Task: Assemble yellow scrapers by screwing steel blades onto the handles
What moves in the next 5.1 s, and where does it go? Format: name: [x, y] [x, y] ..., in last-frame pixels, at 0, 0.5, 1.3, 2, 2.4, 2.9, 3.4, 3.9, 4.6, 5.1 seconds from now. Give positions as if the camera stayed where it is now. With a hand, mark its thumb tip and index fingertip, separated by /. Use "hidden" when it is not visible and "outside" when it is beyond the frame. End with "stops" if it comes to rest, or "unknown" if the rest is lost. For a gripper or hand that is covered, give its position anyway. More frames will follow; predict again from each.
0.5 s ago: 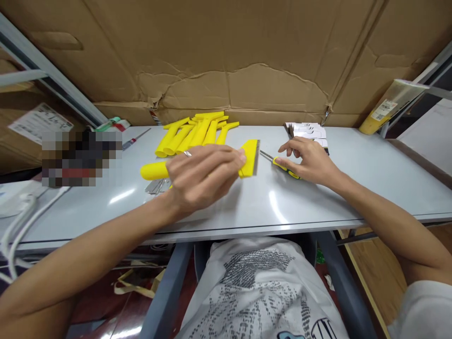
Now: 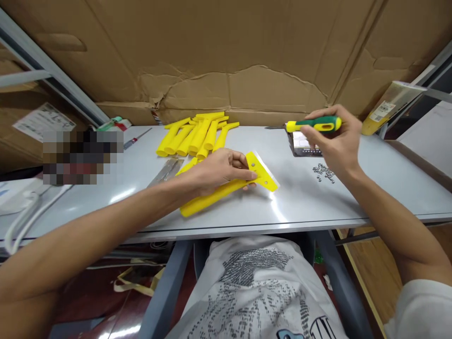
yellow scraper with steel blade: [232, 186] [233, 197] [238, 196] stops
green and yellow screwdriver: [305, 125] [294, 150] [252, 142] [261, 152] [256, 150] [261, 142] [259, 147] [263, 145] [265, 146] [263, 154]
left hand: [261, 177]/[254, 176] [266, 185]/[260, 183] [263, 182]/[255, 180] [266, 181]/[257, 179] [263, 179]/[256, 179] stops
right hand: [301, 129]/[312, 122] [288, 150]/[297, 145] [262, 141]/[250, 105] [269, 169]/[272, 127] [265, 166]/[262, 130] [271, 148]/[273, 110] [276, 154]/[272, 121] [267, 157]/[276, 117] [270, 165]/[282, 121] [268, 172]/[265, 124]

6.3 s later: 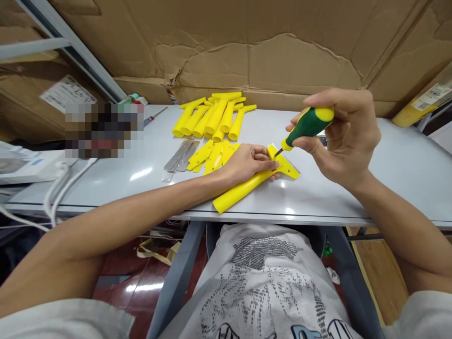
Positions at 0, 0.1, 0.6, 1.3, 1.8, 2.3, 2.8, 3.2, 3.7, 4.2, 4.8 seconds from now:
yellow scraper with steel blade: [254, 181] [254, 180] [255, 181] [246, 170] [244, 166] [245, 168] [246, 171] stops
green and yellow screwdriver: [300, 130] [301, 130] [299, 145] [306, 157] stops
left hand: [283, 164]/[278, 163] [284, 165]/[278, 163] [284, 164]/[277, 163] [285, 153]/[271, 143] [285, 148]/[271, 139] [282, 147]/[270, 142] [280, 150]/[266, 147] [280, 150]/[267, 146] [286, 152]/[271, 144] [288, 155]/[272, 148] [290, 166]/[275, 163]
right hand: [290, 148]/[302, 104] [290, 151]/[300, 107] [284, 165]/[310, 123] [291, 140]/[293, 135] [287, 149]/[290, 144] unknown

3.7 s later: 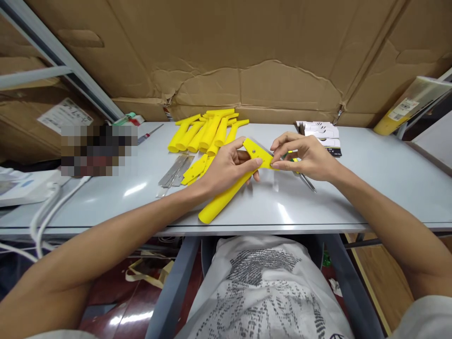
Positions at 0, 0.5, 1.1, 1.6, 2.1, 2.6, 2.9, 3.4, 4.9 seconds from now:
yellow scraper with steel blade: [237, 183] [239, 183] [238, 185] [250, 164] [239, 191] [240, 191] [242, 182] [242, 179] [236, 173]
left hand: [275, 165]/[262, 157] [277, 168]/[264, 161] [280, 177]/[267, 174] [271, 170]/[258, 169] [270, 195]/[263, 200] [266, 197]/[265, 198] [269, 190]/[263, 196] [269, 184]/[267, 187] [268, 182]/[258, 185]
right hand: [272, 168]/[272, 164] [272, 174]/[274, 156] [273, 177]/[278, 165] [268, 172]/[270, 167] [343, 156]/[338, 157] [342, 160]/[340, 162] [341, 163]/[337, 163] [347, 174]/[339, 165] [273, 183]/[275, 181]

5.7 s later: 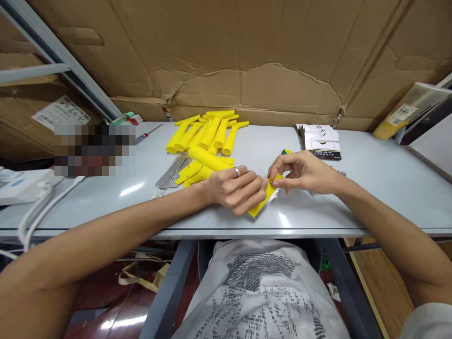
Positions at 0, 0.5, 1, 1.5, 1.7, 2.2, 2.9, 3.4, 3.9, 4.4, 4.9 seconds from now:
yellow scraper with steel blade: [236, 174] [235, 174] [235, 175] [240, 176] [232, 159] [236, 192] stops
green and yellow screwdriver: [293, 163] [293, 163] [293, 163] [293, 163] [293, 163] [305, 133] [298, 142] stops
left hand: [267, 185]/[255, 188] [267, 186]/[255, 189] [266, 186]/[266, 185] [265, 176]/[274, 174] [263, 153]/[256, 157] [272, 169]/[267, 186] [270, 165]/[266, 183] [268, 163]/[266, 178] [267, 164]/[266, 177] [265, 174]/[264, 179] [266, 173]/[263, 179]
right hand: [272, 188]/[273, 183] [272, 189]/[272, 182] [270, 182]/[271, 168] [284, 148]/[291, 152] [285, 161]/[288, 150] [302, 127]/[326, 105] [289, 147]/[315, 120] [290, 144]/[319, 119] [285, 153]/[319, 120] stops

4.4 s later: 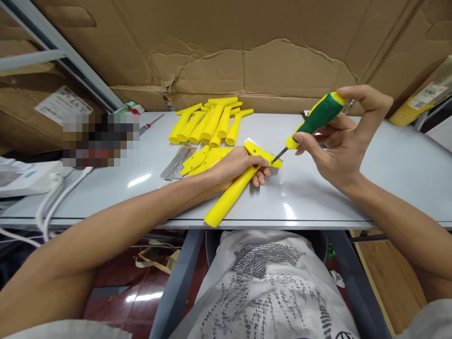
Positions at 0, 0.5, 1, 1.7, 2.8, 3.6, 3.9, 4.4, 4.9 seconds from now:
green and yellow screwdriver: [307, 128] [311, 126] [310, 126] [309, 130] hidden [296, 129] [293, 132] [291, 133] [294, 140]

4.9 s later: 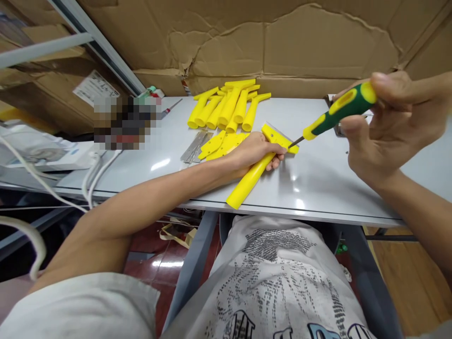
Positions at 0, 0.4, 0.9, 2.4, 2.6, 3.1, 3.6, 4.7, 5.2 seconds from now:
yellow scraper with steel blade: [261, 167] [260, 167] [260, 166] [261, 166] [262, 166] [260, 165] [260, 167] [264, 169] [279, 169]
green and yellow screwdriver: [328, 118] [324, 116] [329, 117] [326, 116] [337, 114] [358, 104] [344, 108] [351, 111] [424, 68]
left hand: [288, 151]/[282, 157] [287, 150]/[282, 156] [287, 150]/[283, 157] [287, 148]/[287, 158] [288, 148]/[287, 158] [286, 148]/[287, 157] [289, 149]/[287, 159] [302, 163]/[300, 165] [307, 164]/[298, 153]
right hand: [337, 133]/[380, 79] [348, 128]/[368, 79] [331, 129]/[386, 77] [321, 139]/[350, 68] [330, 133]/[374, 62] [356, 123]/[422, 48] [355, 117]/[384, 62] [350, 124]/[375, 67] [451, 54]/outside

